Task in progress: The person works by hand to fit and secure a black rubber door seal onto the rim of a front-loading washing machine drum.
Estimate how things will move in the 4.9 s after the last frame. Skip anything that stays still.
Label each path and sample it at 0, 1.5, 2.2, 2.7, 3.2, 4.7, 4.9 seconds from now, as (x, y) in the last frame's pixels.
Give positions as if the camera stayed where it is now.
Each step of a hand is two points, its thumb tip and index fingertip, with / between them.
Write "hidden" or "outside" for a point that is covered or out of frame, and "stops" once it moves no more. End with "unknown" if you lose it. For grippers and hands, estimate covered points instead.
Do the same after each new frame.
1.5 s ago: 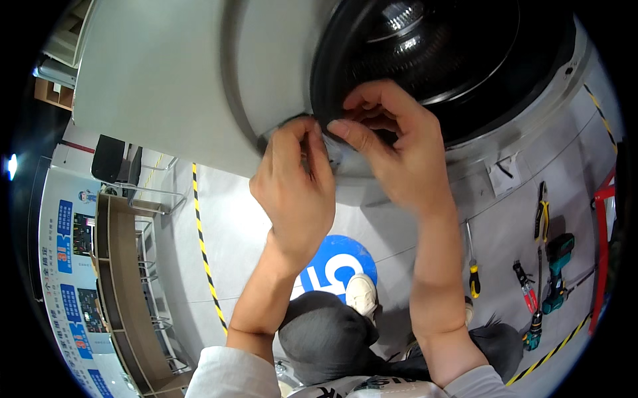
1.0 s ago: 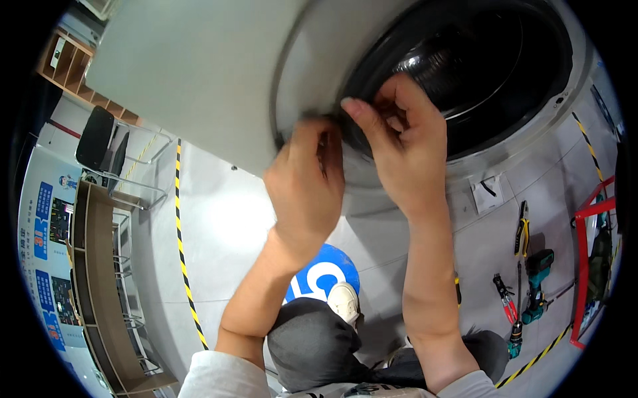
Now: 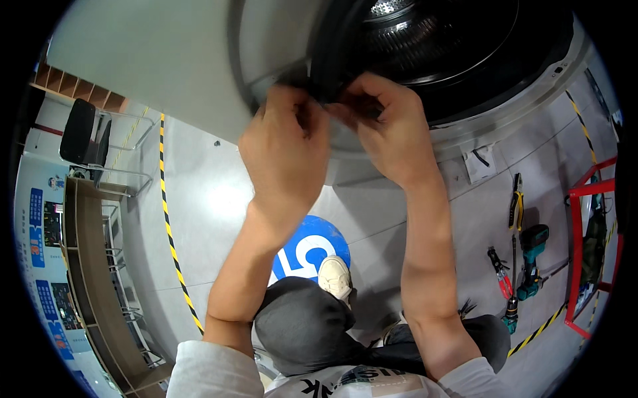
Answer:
black rubber door seal: (439, 45) (440, 49) (429, 58) (430, 69) (420, 79) (418, 74) (422, 70)
left hand: (312, 106)/(305, 105) (319, 100)/(313, 95) (319, 109)/(311, 108) (339, 108)/(327, 111) (324, 100)/(315, 102) (320, 101)/(312, 104) (316, 100)/(308, 102)
right hand: (336, 109)/(345, 99) (352, 108)/(359, 96) (360, 110)/(353, 97) (372, 95)/(356, 90) (355, 97)/(351, 84) (373, 113)/(363, 102) (365, 116)/(361, 107)

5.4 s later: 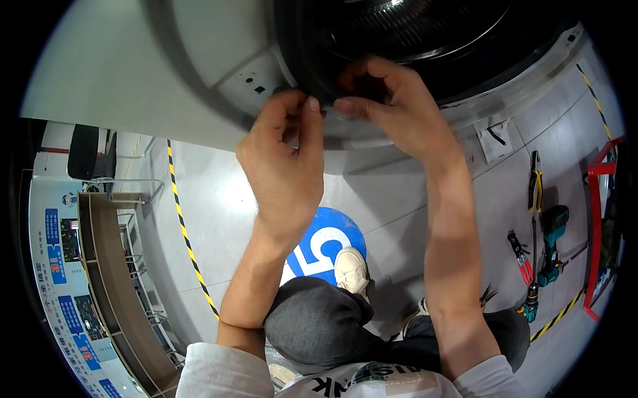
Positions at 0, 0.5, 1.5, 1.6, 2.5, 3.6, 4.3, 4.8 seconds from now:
black rubber door seal: (419, 42) (417, 35) outside outside outside outside outside outside
left hand: (311, 101)/(307, 103) (307, 110)/(301, 110) (305, 121)/(288, 77) (304, 122)/(286, 77) (353, 36)/outside unknown
right hand: (341, 101)/(336, 88) (322, 99)/(334, 83) (292, 56)/(329, 50) (292, 52)/(330, 46) unknown

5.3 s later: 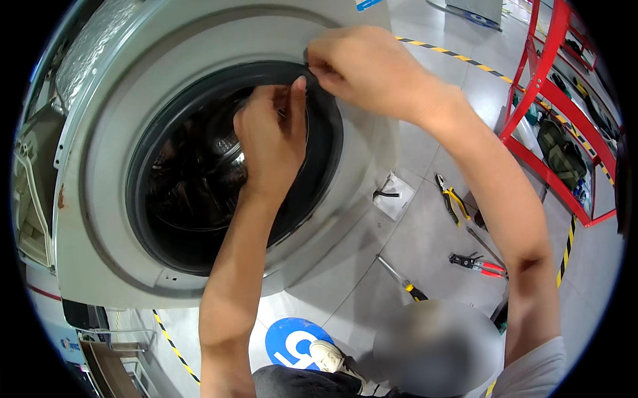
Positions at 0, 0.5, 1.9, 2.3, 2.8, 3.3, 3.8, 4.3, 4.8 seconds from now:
black rubber door seal: (234, 167) (233, 166) (246, 154) (241, 162) (240, 171) (243, 174) (245, 175) (241, 168) (245, 160)
left hand: (303, 82)/(292, 98) (318, 87)/(304, 92) (316, 101)/(308, 102) (324, 122)/(309, 124) (330, 124)/(322, 120) (347, 122)/(335, 123) (325, 127)/(324, 126) (319, 131)/(320, 126) (324, 128)/(321, 123)
right hand: (325, 71)/(330, 65) (331, 78)/(340, 79) (339, 103)/(348, 95) (339, 115)/(347, 107) (340, 110)/(345, 103) (347, 104)/(349, 99) (337, 127)/(340, 115) (334, 128)/(340, 108) (336, 117)/(344, 101)

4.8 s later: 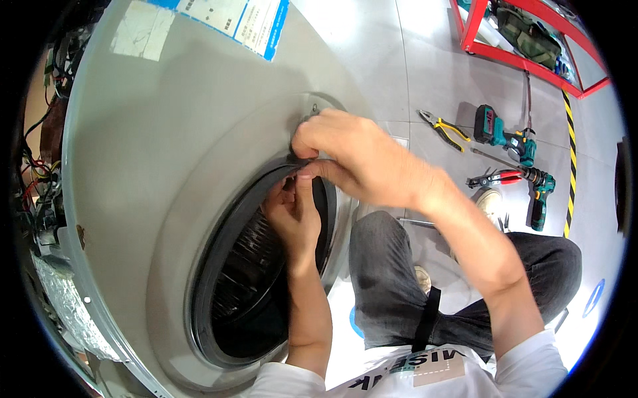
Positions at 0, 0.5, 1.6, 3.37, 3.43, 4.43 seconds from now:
left hand: (303, 171)/(297, 165) (280, 176)/(262, 167) (303, 178)/(293, 166) (300, 174)/(302, 173) (301, 173)/(303, 172) (299, 156)/(285, 151)
right hand: (313, 169)/(312, 154) (308, 161)/(313, 148) (315, 174)/(318, 164) (313, 176)/(315, 162) (313, 178)/(316, 164) (313, 155)/(317, 143)

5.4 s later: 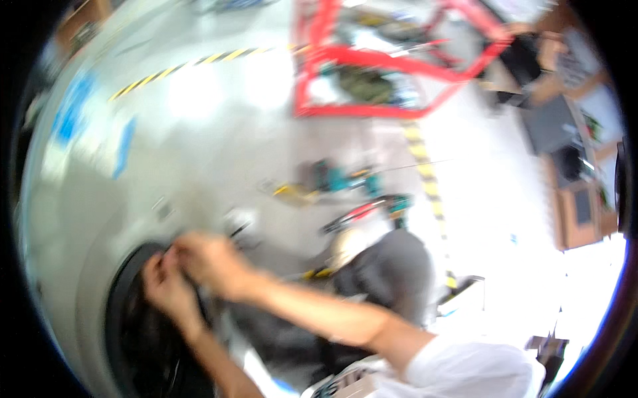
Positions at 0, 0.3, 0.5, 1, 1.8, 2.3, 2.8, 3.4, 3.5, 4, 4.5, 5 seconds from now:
black rubber door seal: (155, 323) (134, 283) (141, 274) (144, 282) (168, 316) (156, 346) (148, 342) (146, 339) (146, 338) (151, 330) (156, 316) (155, 309)
left hand: (167, 252)/(160, 250) (149, 265)/(148, 264) (155, 258)/(153, 259) (158, 260)/(157, 261) (171, 254)/(169, 252) (168, 254)/(163, 253) (158, 259)/(154, 254) (159, 253)/(157, 249) (159, 253)/(156, 250) (165, 260)/(154, 256) (164, 265)/(149, 267) (152, 270)/(158, 281)
right hand: (183, 257)/(181, 247) (167, 272)/(167, 253) (171, 264)/(171, 246) (170, 266)/(174, 252) (177, 261)/(179, 248) (179, 262)/(182, 252) (171, 267)/(176, 254) (172, 261)/(177, 253) (173, 263)/(176, 254) (176, 258)/(174, 254) (175, 251)/(173, 248) (176, 265)/(174, 259)

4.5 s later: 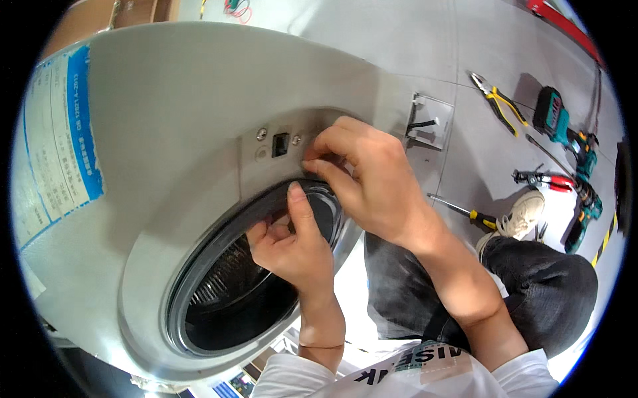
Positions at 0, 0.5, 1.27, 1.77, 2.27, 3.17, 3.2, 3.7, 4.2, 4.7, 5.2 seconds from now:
black rubber door seal: (251, 267) (252, 260) (248, 262) (251, 262) (255, 264) (266, 241) (267, 239) (263, 252) (262, 259) (259, 261) (256, 262)
left hand: (292, 184)/(269, 178) (266, 198)/(279, 199) (323, 171)/(301, 174) (307, 183)/(298, 179) (298, 186)/(291, 181) (302, 203)/(275, 190) (301, 204)/(274, 191) (323, 204)/(310, 193) (326, 199)/(313, 189) (328, 201)/(317, 185) (328, 198)/(317, 192)
right hand: (317, 164)/(317, 158) (313, 186)/(312, 176) (329, 183)/(331, 169) (326, 184)/(328, 172) (318, 184)/(317, 176) (321, 183)/(328, 180) (320, 185)/(327, 182) (332, 191)/(334, 182) (335, 191)/(337, 184) (335, 186)/(332, 185) (337, 182)/(341, 177)

